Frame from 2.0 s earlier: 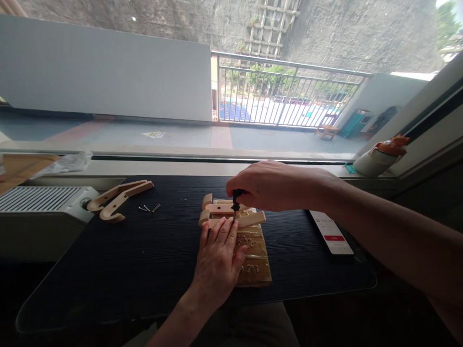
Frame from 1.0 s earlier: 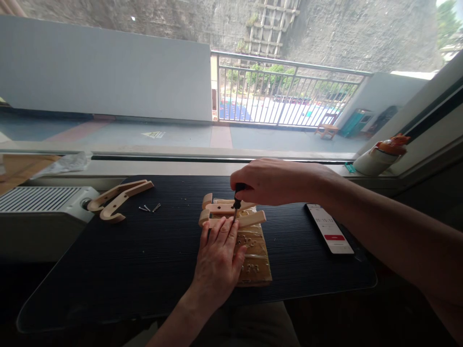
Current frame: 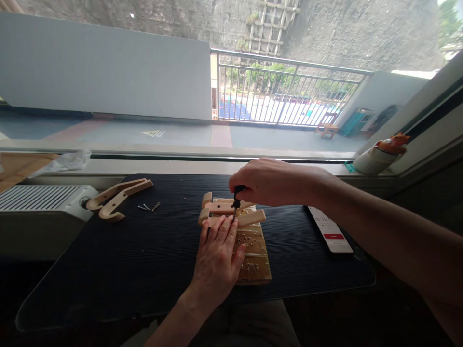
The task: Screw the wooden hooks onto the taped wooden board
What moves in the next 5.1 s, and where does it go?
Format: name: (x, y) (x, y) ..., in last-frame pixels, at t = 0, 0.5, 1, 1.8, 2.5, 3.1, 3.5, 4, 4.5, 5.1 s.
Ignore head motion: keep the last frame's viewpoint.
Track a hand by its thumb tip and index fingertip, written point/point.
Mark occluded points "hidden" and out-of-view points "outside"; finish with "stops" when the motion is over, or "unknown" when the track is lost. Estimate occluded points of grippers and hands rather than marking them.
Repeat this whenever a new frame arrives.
left hand: (242, 244)/(240, 221) (242, 243)/(240, 221) (243, 244)/(240, 222) (242, 243)/(239, 221) (243, 243)/(240, 221) (242, 243)/(240, 221) (242, 243)/(240, 221) (233, 249)/(235, 229) (212, 226)/(208, 211) (219, 229)/(217, 217)

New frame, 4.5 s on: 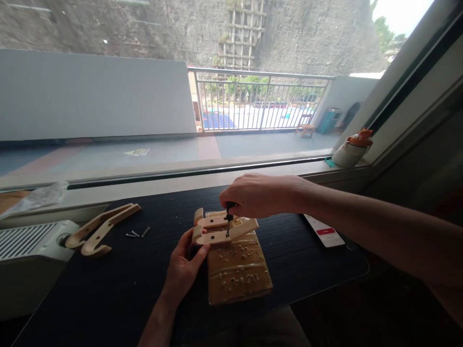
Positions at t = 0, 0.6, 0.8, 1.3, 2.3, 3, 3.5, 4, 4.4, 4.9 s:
black-handled screwdriver: (229, 215) (233, 214) (232, 214) (233, 217) (234, 214) (233, 215) (245, 224) (238, 234) (243, 229) (250, 221)
left hand: (208, 244)/(201, 228) (215, 245)/(211, 233) (214, 246)/(211, 233) (209, 246)/(199, 231) stops
right hand: (235, 210)/(233, 215) (238, 207)/(238, 211) (241, 207)/(235, 213) (237, 209)/(235, 213) (237, 207)/(238, 212) (234, 208)/(235, 211) (256, 227)/(257, 232) (253, 254)/(245, 250) (248, 258)/(240, 251) (252, 223)/(249, 225)

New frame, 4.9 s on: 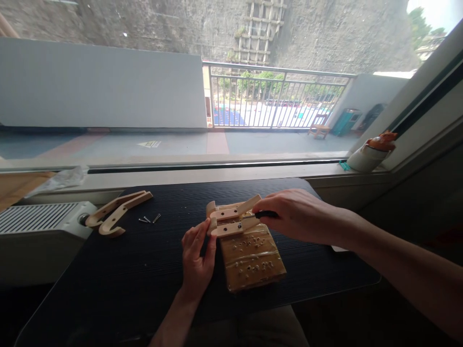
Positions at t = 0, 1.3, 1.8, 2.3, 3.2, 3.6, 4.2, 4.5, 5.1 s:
black-handled screwdriver: (260, 215) (247, 210) (243, 212) (243, 215) (245, 210) stops
right hand: (262, 217)/(259, 219) (252, 212)/(242, 206) (245, 209)/(242, 206) (250, 210)/(249, 210) (252, 210)/(245, 212) (248, 208)/(246, 208) (247, 205)/(242, 207) (248, 206)/(244, 211) (249, 206)/(246, 212)

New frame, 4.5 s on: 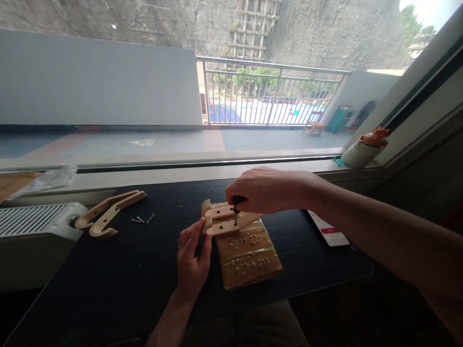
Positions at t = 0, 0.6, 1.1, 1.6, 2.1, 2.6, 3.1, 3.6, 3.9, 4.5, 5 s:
black-handled screwdriver: (237, 209) (238, 207) (241, 207) (240, 205) (240, 207) (240, 207) (233, 189) stops
wooden hook: (232, 226) (232, 225) (234, 225) (233, 225) (232, 226) (233, 226) (228, 209) stops
taped wooden board: (245, 248) (245, 248) (245, 248) (245, 248) (245, 248) (245, 248) (242, 226) (240, 218) (239, 222) stops
left hand: (210, 237)/(206, 219) (210, 237)/(206, 220) (210, 237)/(206, 220) (209, 237)/(206, 220) (210, 237)/(206, 220) (211, 237)/(204, 219) (212, 213)/(208, 202) (214, 203)/(214, 195) (215, 203)/(213, 194) (216, 199)/(218, 195) (217, 199)/(219, 195)
right hand: (243, 203)/(239, 209) (244, 203)/(241, 209) (248, 203)/(241, 208) (246, 204)/(238, 202) (245, 205)/(243, 202) (240, 202)/(243, 204) (232, 185)/(231, 184) (231, 180)/(222, 171) (232, 178)/(220, 172) (234, 177)/(225, 171) (236, 174)/(230, 176)

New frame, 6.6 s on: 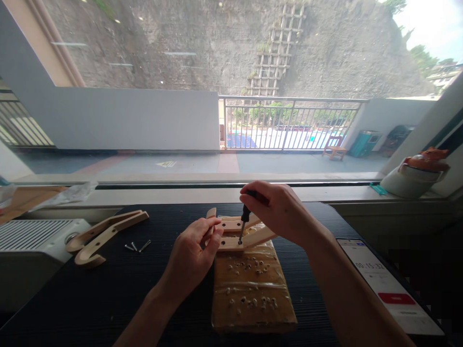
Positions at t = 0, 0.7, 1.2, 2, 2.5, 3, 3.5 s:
right hand: (244, 199)/(242, 202) (247, 196)/(244, 201) (240, 205)/(234, 207) (245, 198)/(250, 204) (247, 199)/(251, 203) (246, 199)/(245, 199) (247, 199)/(251, 203)

